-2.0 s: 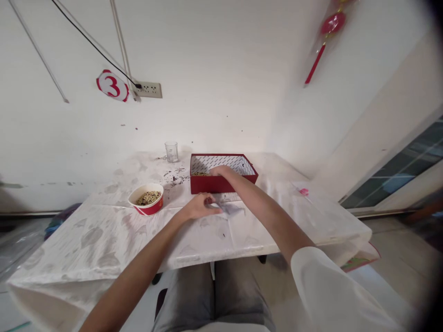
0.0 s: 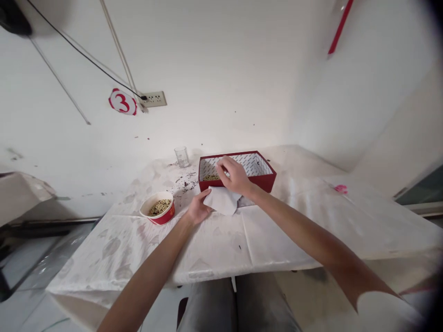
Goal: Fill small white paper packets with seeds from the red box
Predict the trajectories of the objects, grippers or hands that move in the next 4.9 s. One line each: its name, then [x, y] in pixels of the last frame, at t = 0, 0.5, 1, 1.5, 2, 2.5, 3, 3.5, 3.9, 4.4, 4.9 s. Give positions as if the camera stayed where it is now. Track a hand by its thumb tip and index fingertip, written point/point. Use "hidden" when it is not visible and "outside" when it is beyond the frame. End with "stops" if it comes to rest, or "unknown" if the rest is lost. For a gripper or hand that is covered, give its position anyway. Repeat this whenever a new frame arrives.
white paper packet: [222, 200] [215, 202] [214, 207] [216, 209] [218, 204] [218, 208] [215, 211] [219, 204] stops
left hand: [211, 190]/[213, 191] [216, 199]/[217, 194] [221, 202]/[221, 200] [222, 208]/[221, 208] [219, 201]/[222, 197] [220, 205]/[219, 200] [219, 206]/[219, 205] [219, 201]/[219, 199] [219, 200]/[218, 200] [220, 204]/[219, 201] [220, 201]/[221, 197]
right hand: [218, 168]/[218, 173] [226, 198]/[222, 196] [226, 201]/[220, 200] [225, 204]/[220, 203] [226, 198]/[221, 198] [225, 200]/[221, 199] [224, 204]/[219, 203] [226, 200]/[221, 193] [229, 193]/[225, 192] [230, 194]/[224, 194] [228, 197]/[223, 194]

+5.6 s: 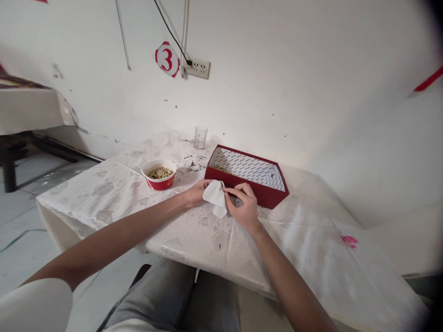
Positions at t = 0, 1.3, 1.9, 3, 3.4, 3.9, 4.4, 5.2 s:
left hand: [223, 193]/[224, 190] [222, 192]/[225, 190] [218, 183]/[224, 184] [217, 190]/[221, 192] [217, 190]/[221, 191] [221, 193]/[225, 193] [219, 192]/[222, 194] [218, 195]/[222, 191]

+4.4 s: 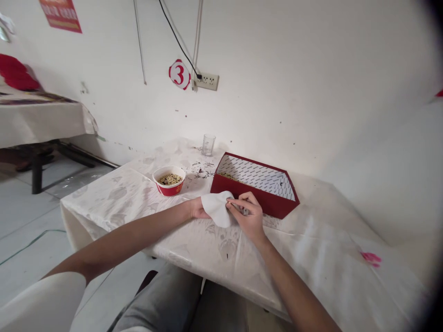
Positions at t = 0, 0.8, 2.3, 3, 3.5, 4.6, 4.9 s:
white paper packet: [218, 207] [219, 203] [224, 199] [224, 201] [225, 199] [228, 197] [223, 201]
right hand: [229, 204]/[228, 198] [234, 202]/[228, 198] [234, 201]/[230, 197] [233, 201]/[230, 202] [235, 201]/[230, 199] [239, 161]/[238, 158] [241, 190]/[236, 183]

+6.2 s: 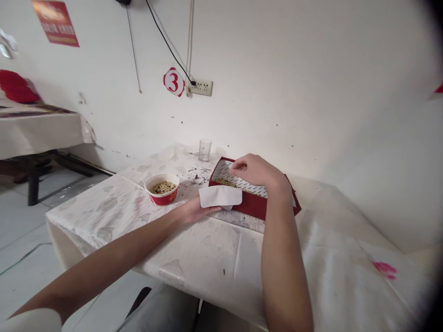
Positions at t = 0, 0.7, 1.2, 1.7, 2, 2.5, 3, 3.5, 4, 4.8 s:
white paper packet: [221, 196] [216, 198] [217, 198] [214, 197] [213, 196] [215, 198] [213, 195] [213, 196] [212, 195] [207, 196]
left hand: [216, 193]/[221, 189] [214, 192]/[218, 187] [213, 191]/[217, 186] [211, 188]/[214, 185] [209, 189]/[212, 184] [212, 191]/[215, 187] [213, 191]/[215, 185] [215, 192]/[217, 187] stops
right hand: [232, 173]/[231, 176] [221, 193]/[218, 191] [221, 192]/[218, 191] [220, 194]/[216, 192] [219, 190]/[214, 189] [222, 195]/[217, 183] [222, 193]/[221, 184] [222, 191]/[222, 184] [225, 186]/[222, 184] [226, 187]/[222, 186]

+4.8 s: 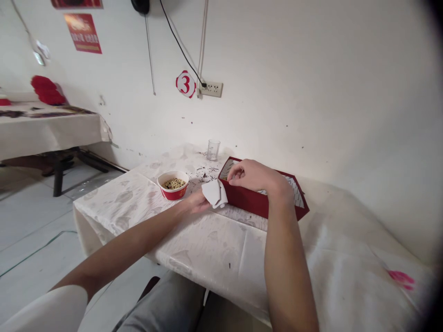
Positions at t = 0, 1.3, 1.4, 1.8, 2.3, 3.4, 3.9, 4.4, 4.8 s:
white paper packet: [215, 193] [215, 189] [216, 187] [217, 186] [216, 186] [217, 187] [220, 194] [224, 200] [227, 206]
left hand: [220, 188]/[222, 187] [218, 184]/[221, 181] [218, 183]/[221, 181] [218, 185]/[219, 178] [217, 182]/[219, 177] [215, 180]/[221, 177] unknown
right hand: [234, 184]/[230, 184] [229, 184]/[224, 186] [228, 183]/[223, 185] [227, 182]/[221, 182] [222, 183]/[219, 182] [220, 183]/[218, 182] [200, 173]/[201, 176] [183, 174]/[180, 176] [242, 182]/[241, 182]

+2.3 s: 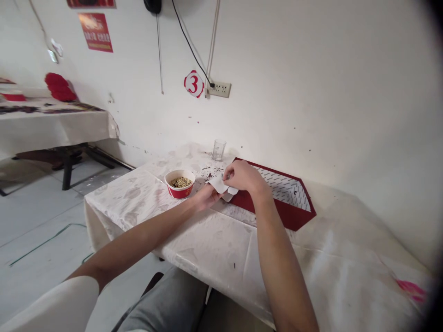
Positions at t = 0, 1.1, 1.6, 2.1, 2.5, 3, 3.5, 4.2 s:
white paper packet: [223, 186] [223, 188] [226, 194] [230, 201] [233, 207] [231, 204] [230, 202] [230, 199]
right hand: [229, 184]/[225, 183] [227, 184]/[225, 183] [208, 173]/[208, 175] [191, 173]/[188, 176] [248, 183]/[247, 183] [248, 193]/[246, 190] [243, 194]/[245, 194] [245, 184]/[244, 183]

